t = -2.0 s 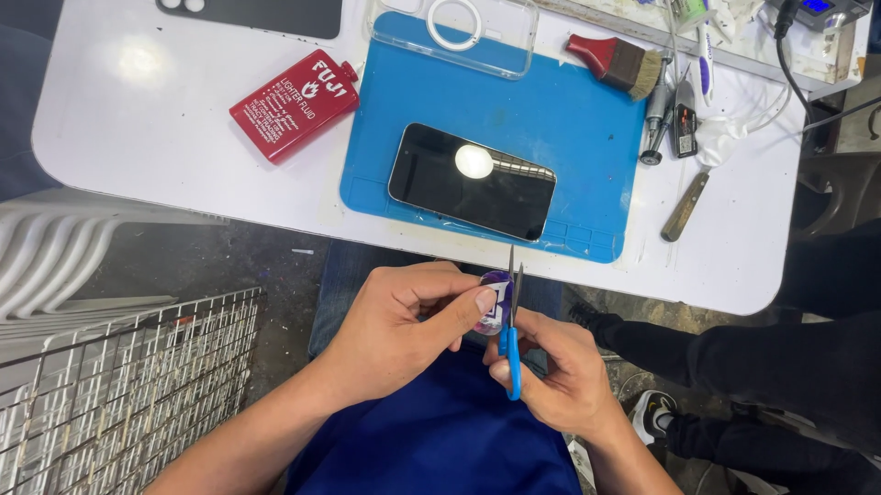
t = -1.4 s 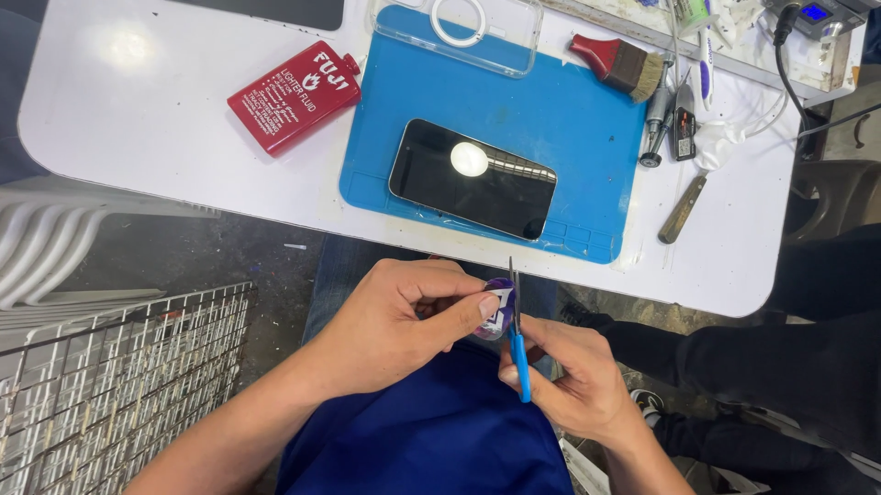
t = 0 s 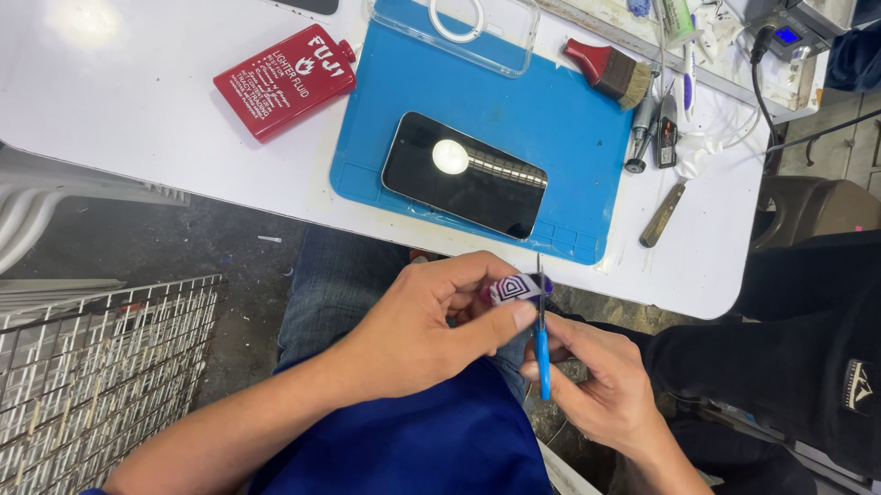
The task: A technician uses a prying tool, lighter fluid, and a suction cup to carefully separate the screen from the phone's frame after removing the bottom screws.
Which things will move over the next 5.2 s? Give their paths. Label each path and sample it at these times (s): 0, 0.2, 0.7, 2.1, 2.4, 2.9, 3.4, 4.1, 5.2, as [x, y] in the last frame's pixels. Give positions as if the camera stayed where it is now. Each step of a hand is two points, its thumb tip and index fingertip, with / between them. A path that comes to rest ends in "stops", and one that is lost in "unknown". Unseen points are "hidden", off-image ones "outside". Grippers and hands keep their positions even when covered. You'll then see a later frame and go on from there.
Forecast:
blue-handled scissors: [541, 331] [541, 332] [541, 338] [517, 354] [506, 351] [666, 276] [719, 234] [708, 194] [708, 209]
purple patterned plastic pry card: [516, 287] [518, 287] [511, 299] [477, 314] [466, 314] [416, 285] [484, 351] [514, 353] [572, 198]
black smartphone: [464, 176] [464, 176] [464, 176] [464, 176] [464, 176] [464, 176] [464, 176] [464, 176] [467, 221]
left hand: [526, 305]/[529, 314] [525, 294]/[530, 310] [527, 323]/[529, 319] [492, 332]/[485, 348] [478, 329]/[466, 346] [419, 288]/[411, 283] [475, 336]/[490, 346] [494, 336]/[509, 334] [506, 283]/[514, 198]
right hand: [525, 366]/[524, 313] [522, 365]/[522, 314] [526, 378]/[523, 325] [518, 395]/[502, 344] [512, 383]/[491, 343] [672, 300]/[684, 257] [736, 269]/[740, 237] [757, 214]/[751, 199] [571, 205]/[561, 209]

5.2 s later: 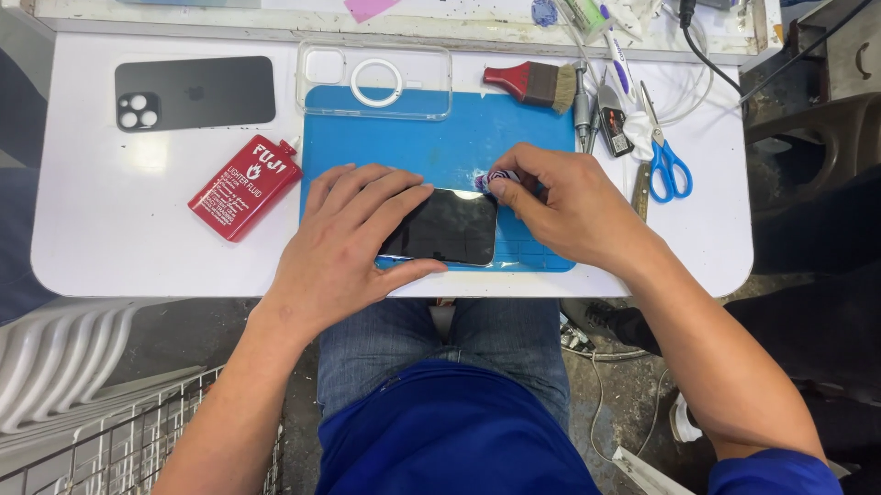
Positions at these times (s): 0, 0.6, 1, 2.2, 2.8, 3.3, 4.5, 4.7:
black smartphone: [424, 224] [422, 227] [425, 228] [427, 236] [426, 239] stops
left hand: [447, 267]/[429, 192] [441, 267]/[427, 195] [440, 267]/[424, 199] [436, 276]/[425, 199] [434, 281]/[422, 200] [434, 284]/[422, 203] stops
right hand: [496, 185]/[493, 191] [494, 187]/[491, 187] [486, 198]/[483, 189] [482, 202]/[487, 210] [481, 207]/[500, 219] [476, 213]/[487, 219] stops

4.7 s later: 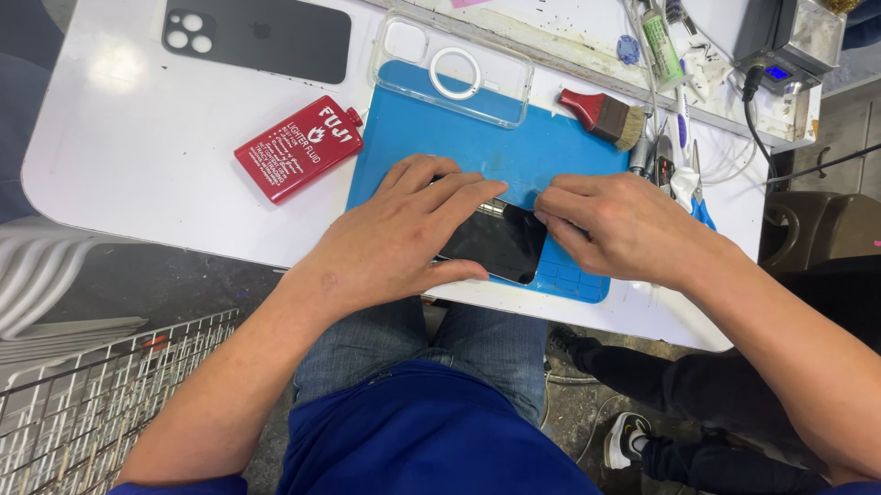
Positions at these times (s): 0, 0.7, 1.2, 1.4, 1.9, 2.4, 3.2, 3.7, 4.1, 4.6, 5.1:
right hand: [544, 216]/[549, 223] [551, 225]/[554, 236] [551, 227]/[554, 221] [551, 224]/[558, 222] [543, 217]/[554, 224] [549, 219]/[550, 225] [544, 226]/[560, 237] [547, 223]/[549, 215] [546, 222]/[549, 213] [542, 219]/[548, 219] [544, 221]/[544, 222]

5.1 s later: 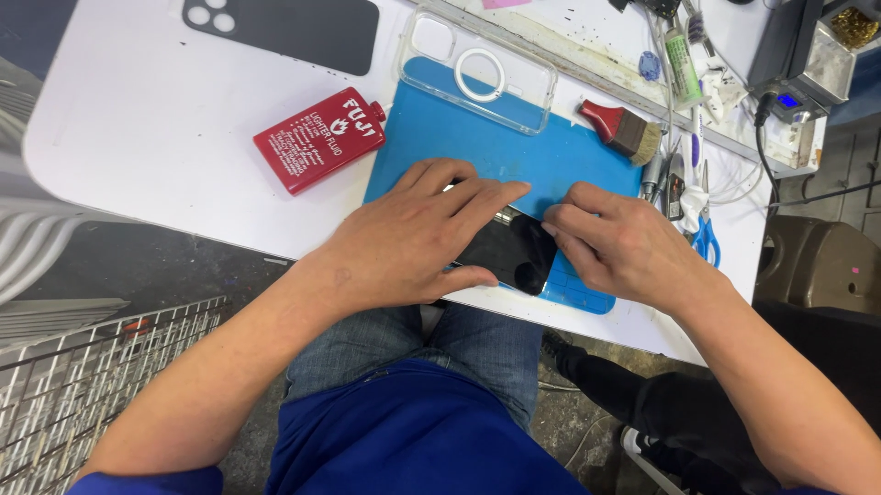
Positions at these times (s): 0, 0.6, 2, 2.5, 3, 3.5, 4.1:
red Fuji lighter fluid can: [319, 140] [319, 140] [538, 244] [696, 265] [648, 230] [646, 225] [485, 76]
black smartphone: [486, 239] [486, 241] [550, 218] [504, 229] [512, 229] [508, 228] [485, 238]
left hand: [496, 287]/[525, 189] [496, 290]/[526, 190] [505, 259]/[508, 208] [509, 272]/[518, 202] [520, 264]/[505, 206] [517, 265]/[501, 206] [487, 279]/[497, 213]
right hand: [557, 228]/[557, 229] [558, 229]/[554, 235] [602, 304]/[632, 245] [693, 283]/[720, 248] [644, 243]/[707, 205] [646, 239]/[715, 196] [465, 115]/[490, 52]

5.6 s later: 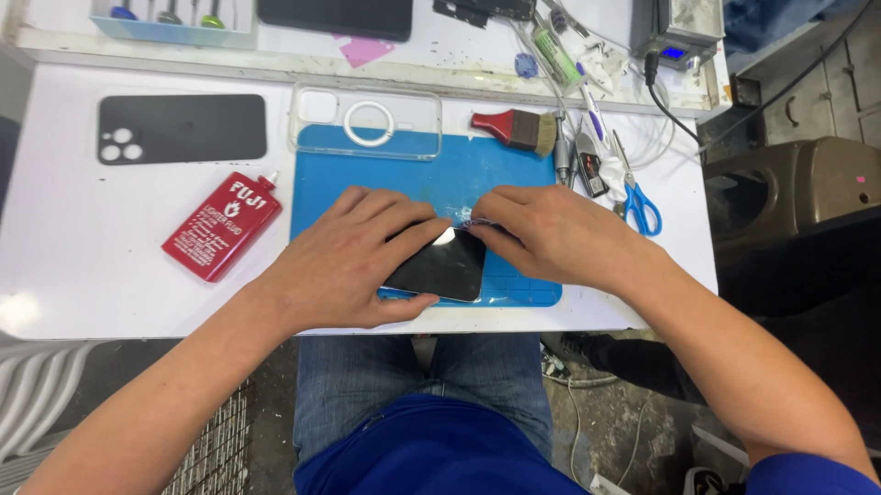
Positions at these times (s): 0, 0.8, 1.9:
left hand: [439, 302]/[445, 222] [444, 305]/[432, 228] [442, 313]/[432, 235]
right hand: [476, 234]/[482, 225] [486, 238]/[497, 243] [479, 244]/[494, 250]

